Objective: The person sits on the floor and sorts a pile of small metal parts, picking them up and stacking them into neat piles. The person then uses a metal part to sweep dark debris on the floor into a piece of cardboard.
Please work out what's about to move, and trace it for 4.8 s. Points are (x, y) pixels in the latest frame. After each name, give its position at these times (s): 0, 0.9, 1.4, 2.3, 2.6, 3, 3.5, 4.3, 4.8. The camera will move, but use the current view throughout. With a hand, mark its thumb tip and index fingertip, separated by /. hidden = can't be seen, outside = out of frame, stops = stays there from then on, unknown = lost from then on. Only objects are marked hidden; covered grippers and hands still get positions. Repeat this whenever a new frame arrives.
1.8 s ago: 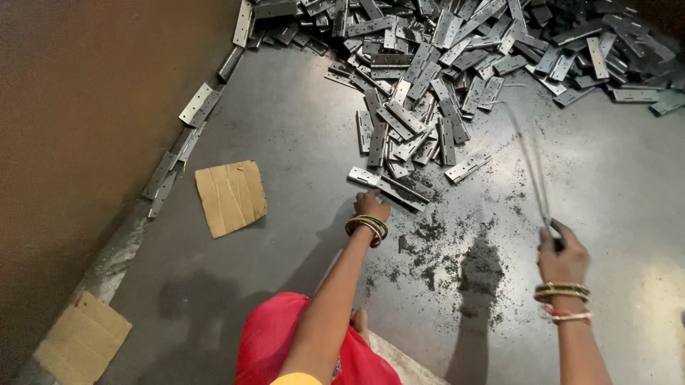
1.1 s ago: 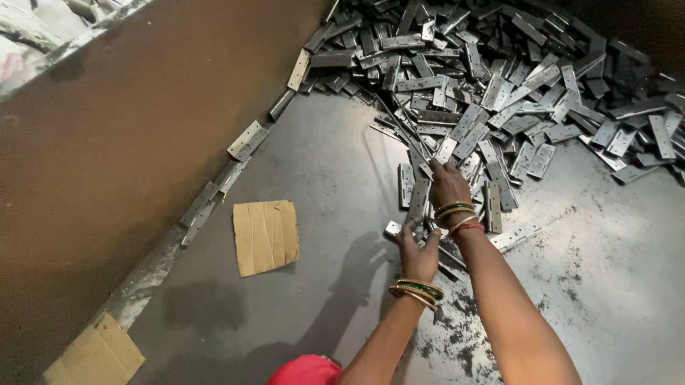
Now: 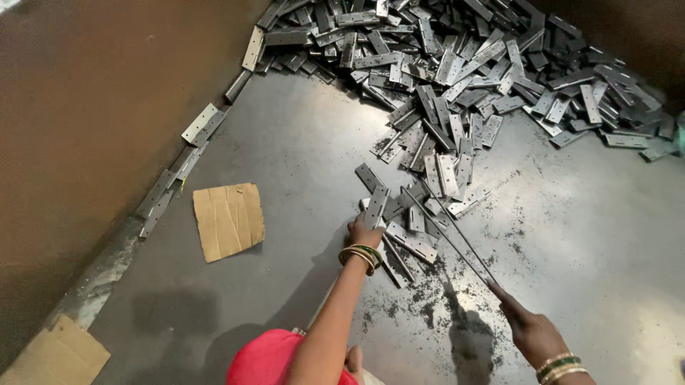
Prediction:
long bent wire hook tool: (455, 237) (457, 134) (456, 239) (450, 210) (458, 230) (399, 147) (466, 250) (490, 105) (489, 181)
steel hinge: (376, 207) (419, 223) (411, 229) (419, 234) (392, 224) (382, 218) (400, 223) hidden hidden
left hand: (383, 229)/(363, 211) (430, 257)/(420, 229) (432, 251)/(418, 236) (418, 230)/(396, 220) (418, 228)/(389, 216) (404, 223)/(370, 216) (416, 238)/(392, 220) (428, 248)/(408, 225) (425, 250)/(406, 225)
right hand: (502, 308)/(493, 284) (468, 182)/(471, 162) (486, 314)/(487, 288) (485, 272)/(482, 245) (494, 304)/(491, 277) (426, 188)/(422, 169) (511, 330)/(511, 299) (501, 145)/(505, 129) (504, 237)/(508, 213)

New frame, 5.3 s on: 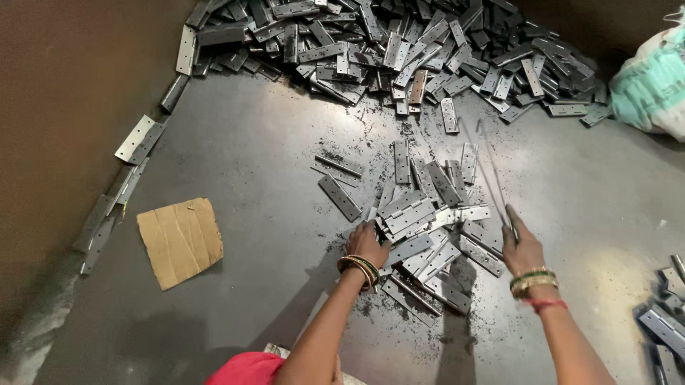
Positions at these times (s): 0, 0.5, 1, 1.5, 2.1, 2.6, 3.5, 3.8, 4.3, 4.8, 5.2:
long bent wire hook tool: (490, 176) (458, 168) (456, 143) (447, 218) (420, 209) (365, 262) (482, 199) (444, 260) (557, 281) (579, 299) (579, 299)
left hand: (389, 244)/(370, 221) (386, 247)/(367, 221) (385, 250)/(368, 223) (389, 250)/(370, 222) (368, 259)/(346, 221) (296, 222)/(289, 214) (357, 236)/(346, 224) (357, 245)/(346, 231) (353, 285)/(339, 261) (354, 272)/(348, 264) (358, 250)/(349, 241)
right hand: (505, 231)/(510, 209) (465, 217)/(469, 193) (467, 186)/(469, 165) (466, 281)/(469, 251) (430, 260)/(431, 240) (411, 327)/(399, 296) (486, 252)/(494, 233) (454, 333)/(460, 303) (541, 355)/(558, 339) (487, 303)/(507, 281) (425, 289)/(412, 248)

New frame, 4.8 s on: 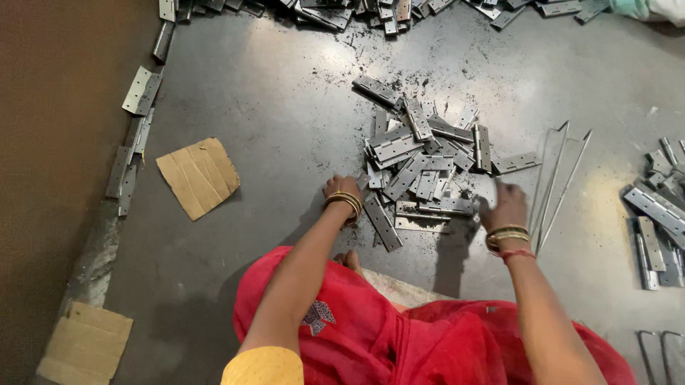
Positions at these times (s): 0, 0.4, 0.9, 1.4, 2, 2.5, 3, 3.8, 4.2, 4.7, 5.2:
bunch of metal hinges: hidden (342, 167) (363, 157) (400, 119) (412, 138) (405, 158) (424, 183) (420, 197) (440, 185) (437, 200) (445, 197)
left hand: (355, 191)/(349, 185) (356, 165)/(347, 161) (367, 144)/(362, 144) (406, 134)/(395, 121) (414, 147)/(397, 128) (423, 164)/(400, 150) (428, 200)/(412, 168) (419, 210)/(411, 174) (442, 196)/(448, 165) (443, 208)/(443, 178) (451, 191)/(436, 186)
right hand: (479, 200)/(497, 177) (422, 194)/(406, 159) (428, 217)/(409, 180) (427, 209)/(424, 187) (425, 223)/(436, 194) (430, 238)/(438, 216) (440, 202)/(454, 174) (431, 205)/(441, 182) (442, 193)/(456, 166) (437, 208)/(449, 179) (445, 205)/(458, 196)

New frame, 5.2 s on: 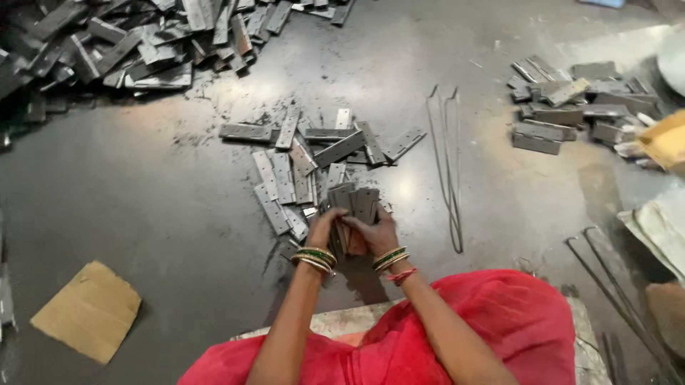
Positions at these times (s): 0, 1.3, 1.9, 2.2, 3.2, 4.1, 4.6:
bunch of metal hinges: (354, 209) (524, 134) stops
bunch of metal hinges: hidden hidden hidden (265, 216) (287, 268) (267, 216) (256, 209)
left hand: (349, 208)/(339, 204) (280, 214)/(262, 213) (277, 210)/(253, 204) (266, 215)/(254, 213) (305, 252)/(310, 244) (289, 224)/(268, 211) (273, 218)/(255, 213)
right hand: (351, 223)/(362, 207) (393, 159)/(403, 147) (323, 195)/(345, 181) (362, 212)/(358, 194) (345, 220)/(335, 200) (344, 212)/(336, 191) (350, 235)/(336, 210)

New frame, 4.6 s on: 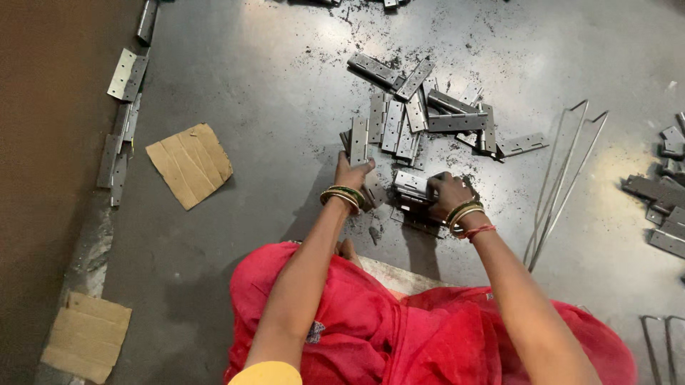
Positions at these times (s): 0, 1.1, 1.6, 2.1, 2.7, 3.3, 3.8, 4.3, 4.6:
long bent wire hook tool: (567, 176) (567, 176) (567, 176) (567, 176) (567, 176) (567, 176) (567, 176) (630, 167) (661, 140)
bunch of metal hinges: (360, 150) (380, 152) (365, 138) (432, 146) (425, 156) (425, 157) (440, 165) (618, 197) outside
left hand: (373, 164)/(355, 153) (386, 161)/(379, 155) (385, 141)/(380, 135) (424, 165)/(426, 133) (422, 169)/(420, 145) (416, 174)/(415, 147) (444, 156)/(429, 146) (428, 142)/(422, 136) (422, 151)/(416, 143)
right hand: (434, 212)/(430, 183) (420, 213)/(421, 189) (422, 213)/(419, 196) (425, 172)/(449, 133) (424, 175)/(434, 147) (430, 177)/(437, 149) (432, 173)/(421, 168) (630, 188)/(621, 191) outside

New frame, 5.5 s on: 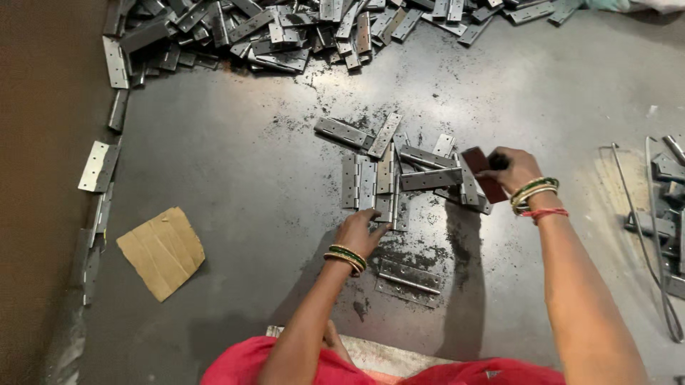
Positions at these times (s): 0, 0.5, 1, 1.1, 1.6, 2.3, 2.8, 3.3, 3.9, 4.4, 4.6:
bunch of metal hinges: (484, 174) (426, 168) (422, 183) (420, 180) (422, 192) (416, 196) (415, 199) (416, 236) (413, 236) (415, 222) (404, 215)
left hand: (389, 226)/(376, 214) (354, 141)/(365, 117) (339, 138)/(341, 136) (353, 163)/(343, 148) (395, 168)/(383, 160) (401, 168)/(379, 154) (369, 210)/(355, 201) (412, 246)/(422, 212) (409, 243)/(412, 219) (405, 233)/(411, 212) (400, 229)/(397, 207)
right hand: (482, 176)/(488, 170) (422, 194)/(433, 154) (426, 201)/(435, 170) (425, 201)/(434, 176) (426, 203)/(437, 186) (418, 223)/(433, 191) (410, 226)/(425, 206) (406, 254)/(423, 200) (418, 245)/(422, 220) (410, 233)/(414, 211) (408, 239)/(419, 211)

